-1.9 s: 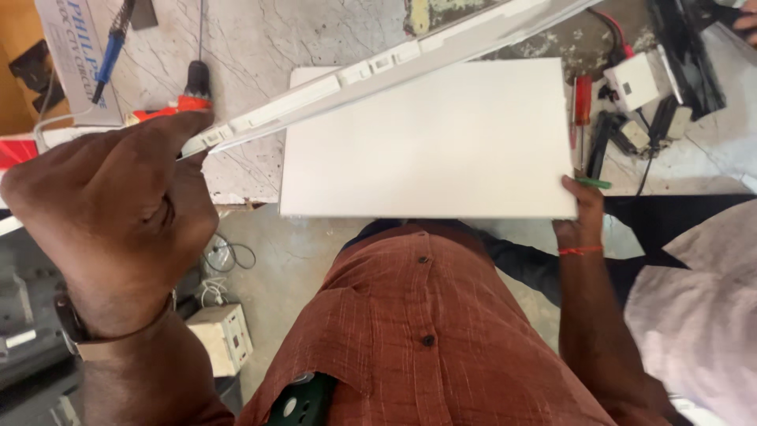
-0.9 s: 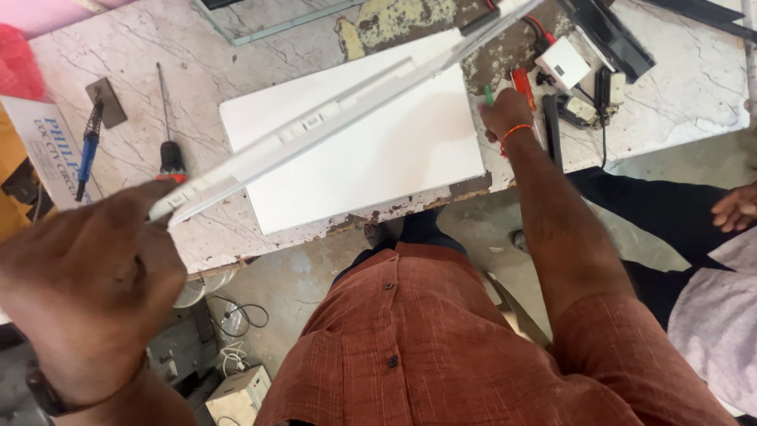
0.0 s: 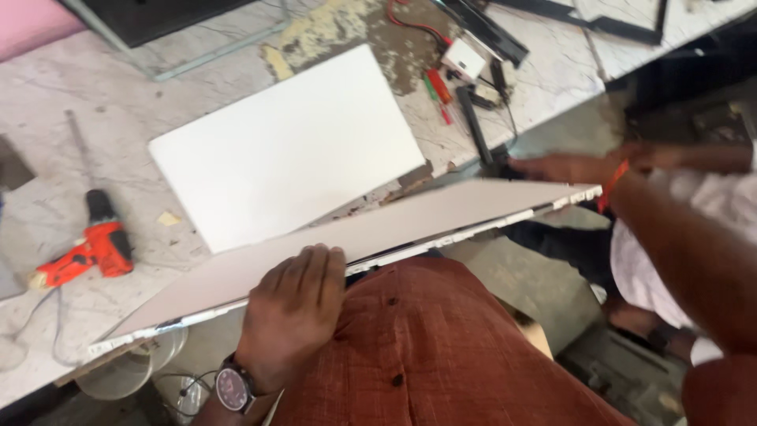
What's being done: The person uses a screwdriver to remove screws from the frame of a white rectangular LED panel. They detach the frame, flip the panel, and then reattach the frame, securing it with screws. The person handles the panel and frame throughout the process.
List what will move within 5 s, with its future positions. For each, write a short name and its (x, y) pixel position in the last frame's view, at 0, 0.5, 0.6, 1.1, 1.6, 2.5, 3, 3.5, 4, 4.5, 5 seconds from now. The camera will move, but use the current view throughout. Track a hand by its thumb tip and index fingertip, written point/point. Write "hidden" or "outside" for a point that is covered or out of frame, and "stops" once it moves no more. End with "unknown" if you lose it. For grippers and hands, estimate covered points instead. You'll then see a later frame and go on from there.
white plastic frame with diffuser sheet: (361, 246) (388, 207) (415, 184) outside outside outside outside (324, 102) (258, 165) (267, 101) (267, 101)
left hand: (340, 268)/(333, 253) (405, 236)/(393, 218) (418, 229)/(408, 214) (463, 115)/(464, 98) outside outside outside (330, 196)/(330, 196) (293, 252)/(287, 261) (337, 172)/(311, 194) (482, 142)/(482, 147)
right hand: (515, 163)/(525, 193) (516, 140)/(511, 156) (539, 97)/(528, 105) outside outside outside outside outside (189, 104)/(172, 107) unknown

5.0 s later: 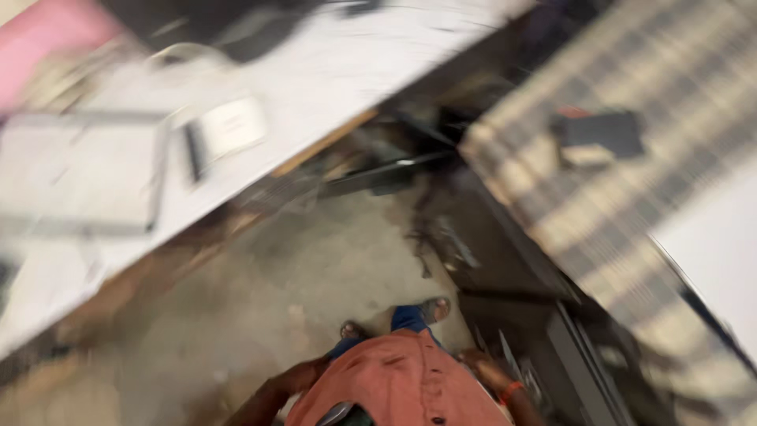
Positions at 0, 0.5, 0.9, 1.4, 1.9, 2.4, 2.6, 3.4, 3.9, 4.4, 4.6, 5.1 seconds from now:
white rectangular LED backlight panel: (324, 77) (324, 77) (324, 77) (324, 77) (324, 77) (324, 77) (324, 77) outside outside outside outside outside
left hand: (339, 363)/(342, 360) (360, 419)/outside outside/(316, 425) (185, 325)/(196, 334) (103, 210)/(125, 236) (95, 32)/(107, 42) outside outside outside outside outside outside
right hand: (422, 314)/(423, 304) outside outside/(431, 412) (349, 282)/(350, 280) (294, 158)/(295, 159) (285, 114)/(295, 119) (279, 116)/(293, 129) (243, 98)/(280, 90) outside outside (239, 47)/(254, 22) (210, 122)/(247, 110)

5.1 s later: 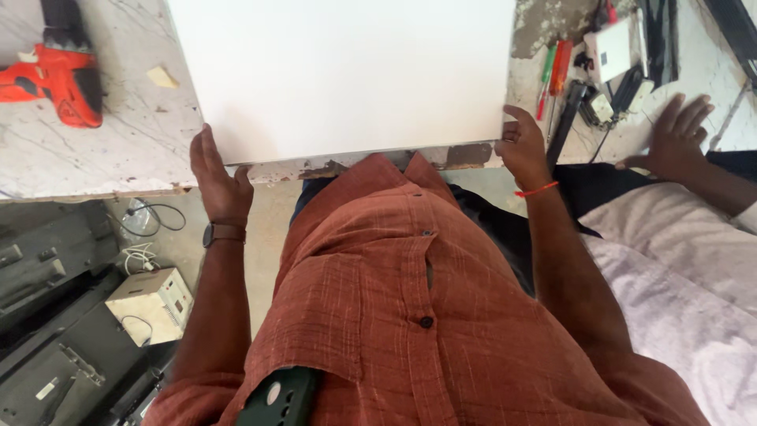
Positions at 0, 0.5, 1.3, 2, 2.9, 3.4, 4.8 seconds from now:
white rectangular LED backlight panel: (349, 65) (340, 62) (339, 74) (396, 40) (393, 38) (381, 43) (349, 37)
green-handled screwdriver: (549, 65) (549, 65) (549, 65) (549, 65) (549, 65) hidden (563, 31)
left hand: (242, 168)/(206, 125) (262, 154)/(222, 123) (216, 111)/(186, 100) (219, 109)/(185, 99) (212, 102)/(181, 97) (219, 107)/(195, 100) (309, 109)/(263, 88)
right hand: (497, 146)/(504, 108) (496, 127)/(512, 99) (523, 117)/(523, 93) (542, 107)/(532, 94) (548, 94)/(542, 87) (532, 98)/(525, 89) (540, 66)/(553, 61)

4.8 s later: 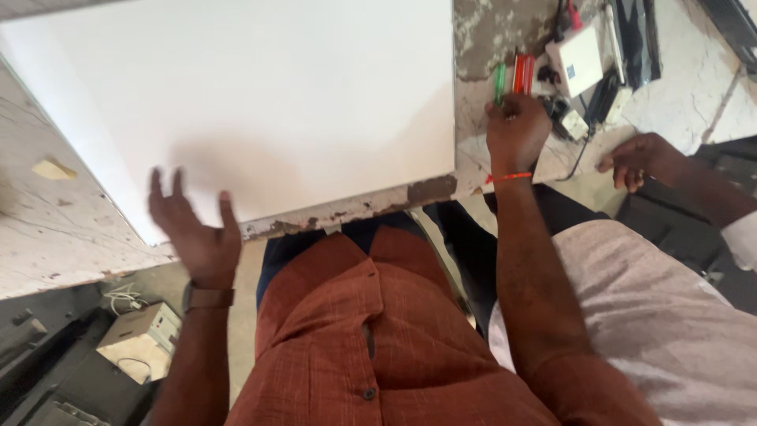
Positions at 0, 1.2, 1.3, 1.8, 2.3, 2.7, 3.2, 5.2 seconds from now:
clear acrylic light guide sheet: hidden (259, 98) (259, 98) (264, 108) (260, 131) (255, 214) (489, 161) hidden
green-handled screwdriver: (500, 85) outside outside outside outside outside stops
left hand: (226, 192)/(167, 176) (388, 56)/outside (388, 55)/outside (374, 28)/outside (373, 26)/(370, 28) (378, 184)/(368, 142) (322, 202)/(335, 172) unknown
right hand: (489, 106)/(503, 100) outside outside outside outside (436, 157)/(427, 142) outside unknown

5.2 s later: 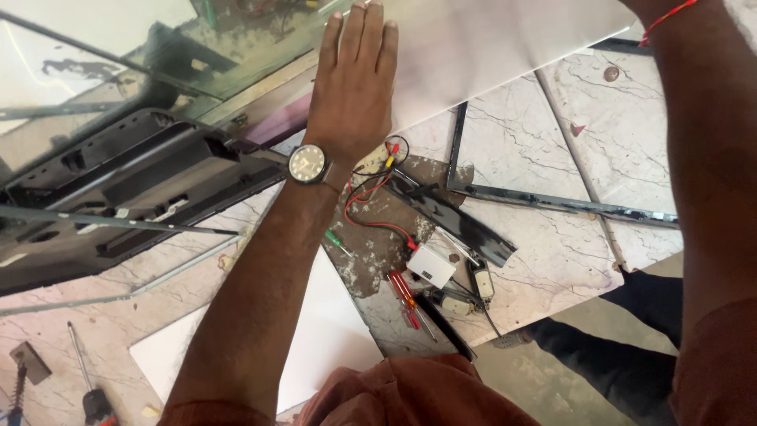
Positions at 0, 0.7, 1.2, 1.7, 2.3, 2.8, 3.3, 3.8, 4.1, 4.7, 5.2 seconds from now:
green-handled screwdriver: (337, 243) (337, 243) (337, 243) (337, 243) (337, 243) (337, 243) (338, 236) (186, 377) (99, 414) (76, 423) outside
left hand: (384, 75)/(387, 21) (283, 390)/(264, 368) outside outside outside outside outside outside outside outside outside

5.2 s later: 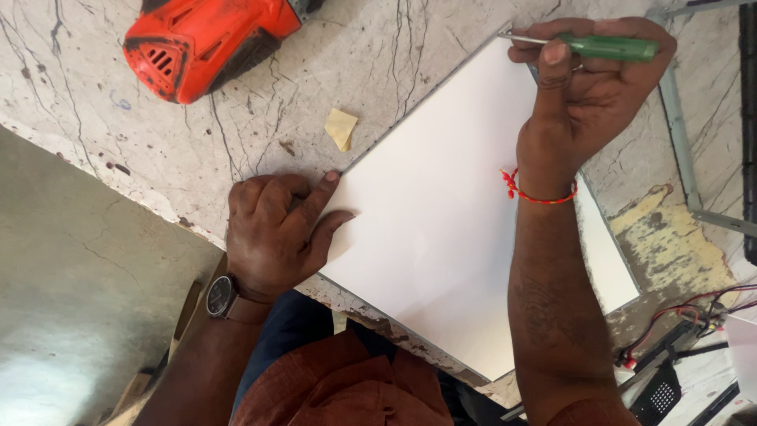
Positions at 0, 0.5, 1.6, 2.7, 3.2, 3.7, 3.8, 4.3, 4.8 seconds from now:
green-handled screwdriver: (594, 46) (610, 48) (579, 76) hidden (572, 33) (564, 42) (538, 45) (533, 35) (578, 21)
left hand: (345, 212)/(336, 175) (345, 211)/(338, 175) (348, 210)/(344, 176) (354, 213)/(349, 179) (352, 216)/(348, 184) (356, 215)/(350, 183) (357, 217)/(353, 185) (355, 216)/(350, 184) (350, 214)/(343, 184)
right hand: (552, 42)/(602, 35) (541, 37)/(588, 30) (563, 68)/(565, 56) (613, 324)/(624, 302) (610, 319)/(618, 298) (612, 318)/(620, 297) stops

